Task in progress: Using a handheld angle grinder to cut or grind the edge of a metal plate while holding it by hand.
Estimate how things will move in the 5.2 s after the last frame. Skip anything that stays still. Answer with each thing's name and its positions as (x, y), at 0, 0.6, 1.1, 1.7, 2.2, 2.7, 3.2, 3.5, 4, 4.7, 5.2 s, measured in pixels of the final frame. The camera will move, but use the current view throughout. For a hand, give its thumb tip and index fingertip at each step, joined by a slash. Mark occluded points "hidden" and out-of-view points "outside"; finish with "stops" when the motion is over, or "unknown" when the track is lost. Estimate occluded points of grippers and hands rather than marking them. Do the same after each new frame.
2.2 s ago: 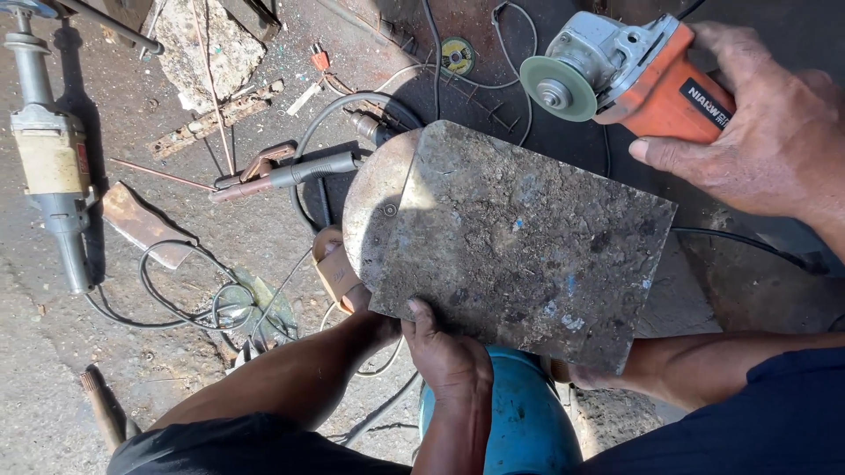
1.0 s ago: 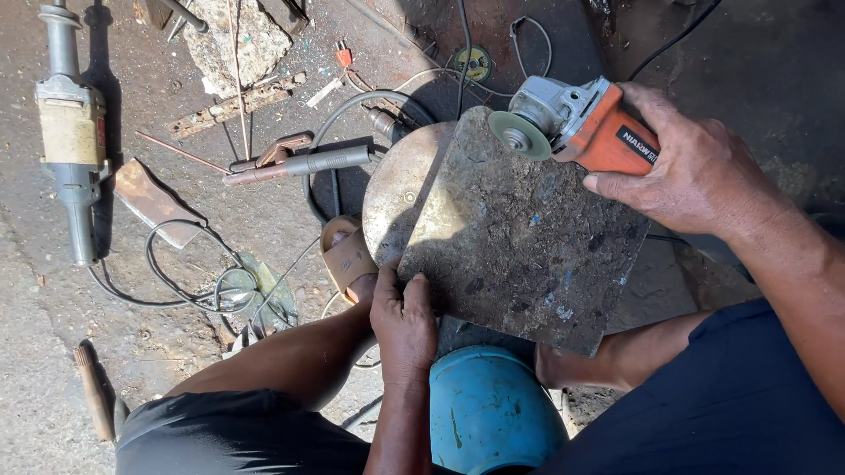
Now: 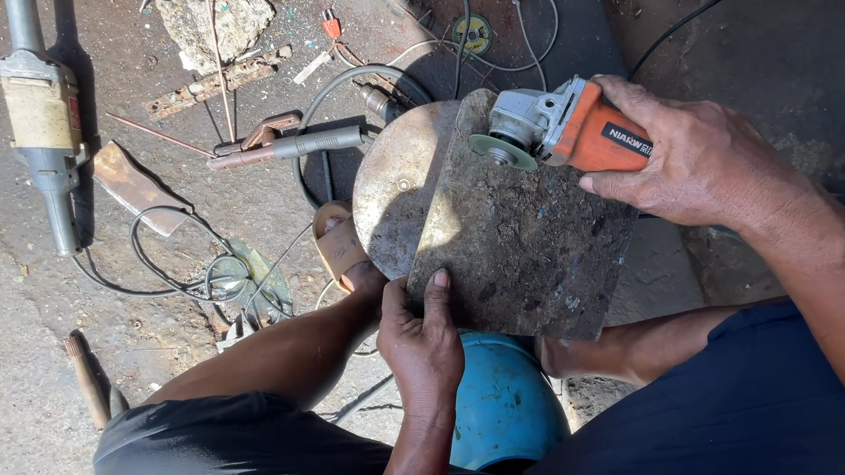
orange angle grinder: (565, 127) (561, 126) (549, 127) (547, 124) (567, 121) (560, 123) (554, 128) (549, 127) (550, 127) (658, 86) (680, 83)
left hand: (436, 275)/(432, 286) (439, 281)/(435, 284) (441, 287)/(433, 286) (438, 284)/(431, 279) (429, 273)/(425, 278) (431, 270)/(428, 278) (433, 275)/(430, 279) (436, 278)/(429, 275) (435, 274)/(426, 276) (373, 146)/(366, 144) (413, 101)/(395, 115)
right hand: (596, 198)/(607, 79) (593, 199)/(605, 78) (576, 199)/(593, 78) (576, 194)/(588, 77) (595, 186)/(610, 69) (586, 192)/(603, 75) (580, 197)/(599, 82) (574, 195)/(599, 81) (578, 191)/(591, 83) (672, 165)/(711, 41) (702, 157)/(734, 36)

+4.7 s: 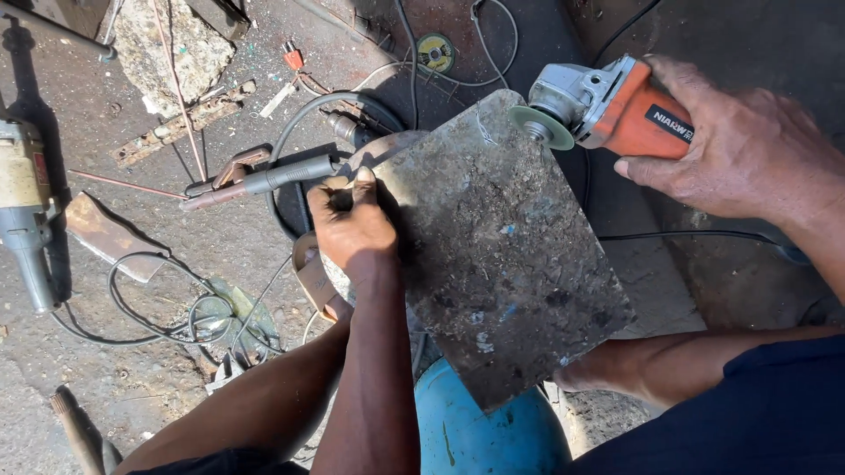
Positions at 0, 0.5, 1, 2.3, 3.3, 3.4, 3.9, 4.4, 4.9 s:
orange angle grinder: (607, 106) (632, 96) (693, 74) (648, 170) (740, 134) (767, 136) (842, 118) (775, 146) (659, 197)
dirty rectangular metal plate: (486, 248) (477, 243) (460, 217) (435, 228) (432, 248) (435, 256) (411, 214) (413, 257) (401, 235)
left hand: (337, 183)/(329, 182) (369, 138)/(355, 152) (410, 76)/(395, 82) (427, 120)/(401, 114) (451, 378)/(451, 302) (447, 399)/(440, 304) (297, 411)/(346, 290) (398, 399)/(417, 319) (420, 351)/(425, 296)
right hand: (630, 181)/(653, 58) (662, 167)/(678, 48) (701, 140)/(729, 19) (686, 234)/(687, 124) (754, 219)/(772, 96) (776, 215)/(812, 85) (830, 200)/outside (780, 224)/(829, 88) (699, 252)/(686, 144)

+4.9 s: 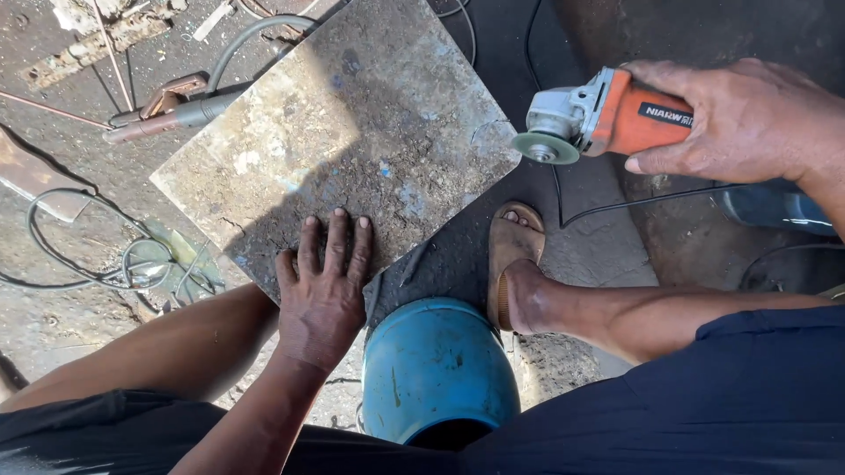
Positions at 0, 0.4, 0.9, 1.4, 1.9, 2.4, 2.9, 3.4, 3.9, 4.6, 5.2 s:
orange angle grinder: (605, 113) (586, 131) (578, 126) (572, 125) (564, 128) (624, 88) (592, 113) (573, 130) (571, 129) (563, 127) (561, 124)
dirty rectangular metal plate: (337, 152) (334, 152) (331, 153) (330, 154) (333, 152) (337, 152) (338, 154) (334, 162) (333, 164) (340, 168) (357, 181)
left hand: (358, 278)/(362, 218) (374, 272)/(363, 219) (361, 270)/(363, 219) (361, 273)/(363, 219) (360, 274)/(363, 219) (362, 270)/(365, 220) (263, 226)/(246, 229) (261, 230)/(245, 241) (262, 232)/(250, 254) (269, 240)/(236, 266) (294, 266)/(247, 294)
right hand: (639, 170)/(634, 55) (621, 181)/(609, 75) (624, 178)/(597, 70) (627, 178)/(592, 72) (609, 178)/(584, 73) (661, 151)/(669, 30) (631, 173)/(626, 54) (615, 183)/(597, 76) (611, 180)/(603, 81) (601, 178)/(593, 76) (591, 181)/(598, 73)

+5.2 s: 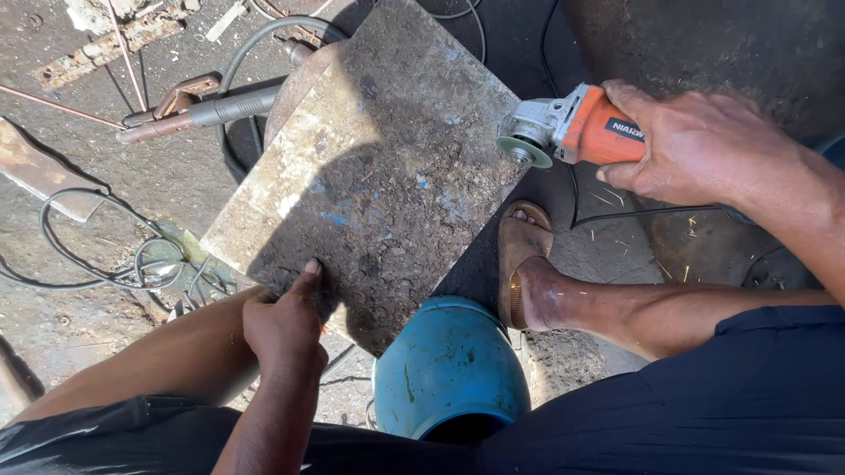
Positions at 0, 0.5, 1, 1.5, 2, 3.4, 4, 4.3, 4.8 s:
orange angle grinder: (576, 125) (598, 119) (579, 120) (575, 119) (605, 108) (606, 89) (582, 103) stops
dirty rectangular metal plate: (374, 181) (386, 180) (387, 181) (393, 182) (410, 194) (426, 205) (433, 205) (432, 205) (426, 201)
left hand: (314, 264)/(267, 292) (329, 272)/(292, 306) (333, 275)/(306, 295) (345, 284)/(340, 291) (371, 295)/(365, 308) (399, 307)/(395, 330) (404, 314)/(402, 340) (402, 315)/(403, 340) (391, 306)/(384, 330)
right hand: (605, 181)/(612, 77) (628, 178)/(637, 74) (613, 178)/(614, 70) (607, 175)/(615, 69) (627, 166)/(639, 68) (621, 164)/(643, 61) (604, 163)/(629, 60) (604, 166)/(627, 62) (607, 166)/(631, 69)

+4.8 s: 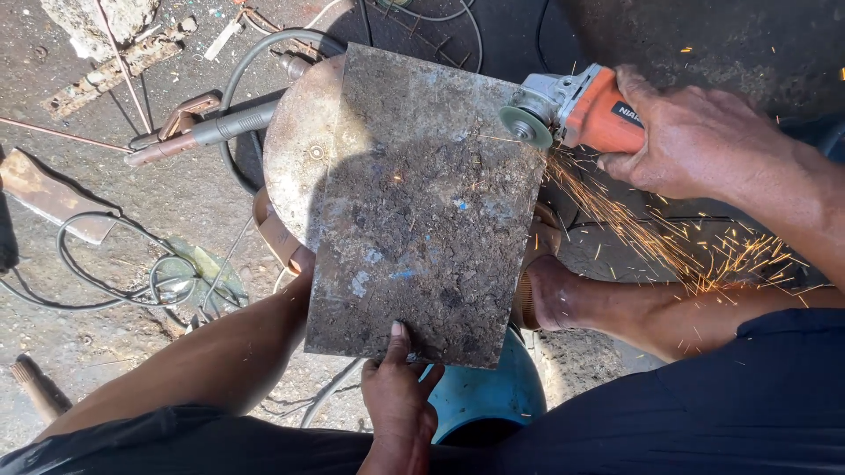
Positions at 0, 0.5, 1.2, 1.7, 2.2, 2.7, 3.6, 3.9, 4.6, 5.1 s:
orange angle grinder: (578, 108) (586, 123) (580, 128) (574, 130) (578, 137) (600, 134) (579, 140) (575, 140) (579, 146) (586, 151)
dirty rectangular metal plate: (425, 210) (391, 203) (384, 191) (379, 190) (372, 177) (372, 167) (359, 163) (355, 158) (357, 147) (358, 146)
left hand: (394, 318)/(389, 340) (330, 301)/(320, 322) (332, 291)/(294, 312) (325, 286)/(298, 312) (302, 260)/(271, 281) (293, 242)/(280, 260) (287, 229)/(251, 249) (283, 217)/(246, 235) (276, 196)/(240, 213) (278, 192)/(241, 209)
right hand: (607, 167)/(627, 64) (613, 169)/(637, 61) (612, 187)/(614, 79) (607, 184)/(615, 86) (621, 194)/(614, 87) (634, 194)/(635, 85) (617, 194)/(613, 90) (617, 184)/(601, 88) (617, 202)/(612, 98) (630, 210)/(617, 101)

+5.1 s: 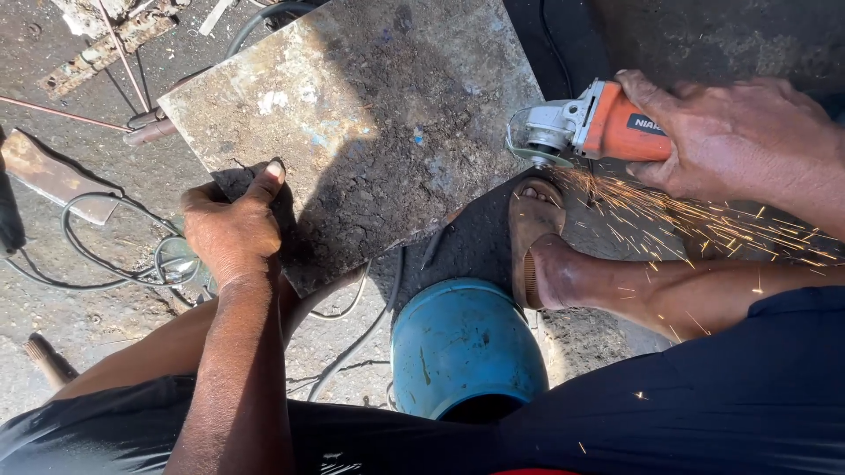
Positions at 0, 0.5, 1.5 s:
orange angle grinder: (594, 121) (617, 124) (596, 121)
right hand: (638, 182)/(627, 66) (651, 187)/(654, 70) (631, 179)/(627, 65)

